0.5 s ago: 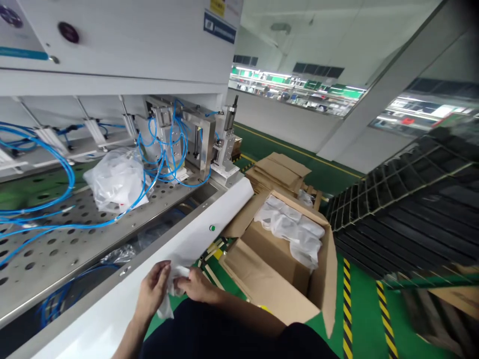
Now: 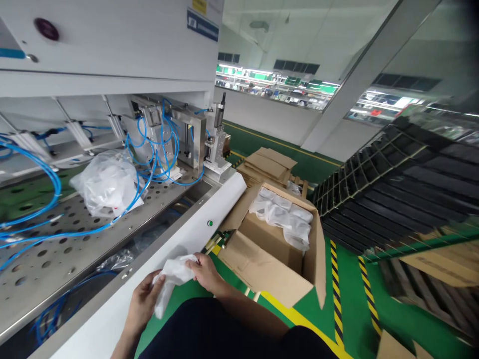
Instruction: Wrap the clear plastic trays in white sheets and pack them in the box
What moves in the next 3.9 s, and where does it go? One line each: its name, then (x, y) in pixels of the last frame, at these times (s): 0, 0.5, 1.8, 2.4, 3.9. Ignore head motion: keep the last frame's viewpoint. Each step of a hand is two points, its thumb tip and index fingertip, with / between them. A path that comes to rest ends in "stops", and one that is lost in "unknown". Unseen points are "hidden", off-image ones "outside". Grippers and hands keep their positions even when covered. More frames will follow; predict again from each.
white wrapping sheet: (172, 277) (161, 294) (173, 305) (169, 313) (167, 267)
right hand: (186, 262)/(188, 266) (187, 256)/(192, 262) (162, 308)/(158, 297) (174, 301)/(159, 297) (188, 269)/(173, 262)

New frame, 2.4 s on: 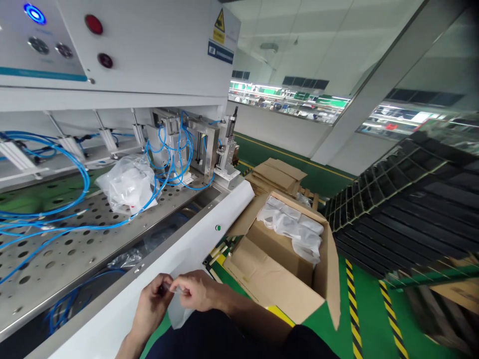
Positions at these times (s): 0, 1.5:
white wrapping sheet: (178, 307) (178, 263)
left hand: (174, 285)/(171, 286) (161, 278)/(166, 263)
right hand: (183, 296)/(170, 291) (197, 268)/(184, 259)

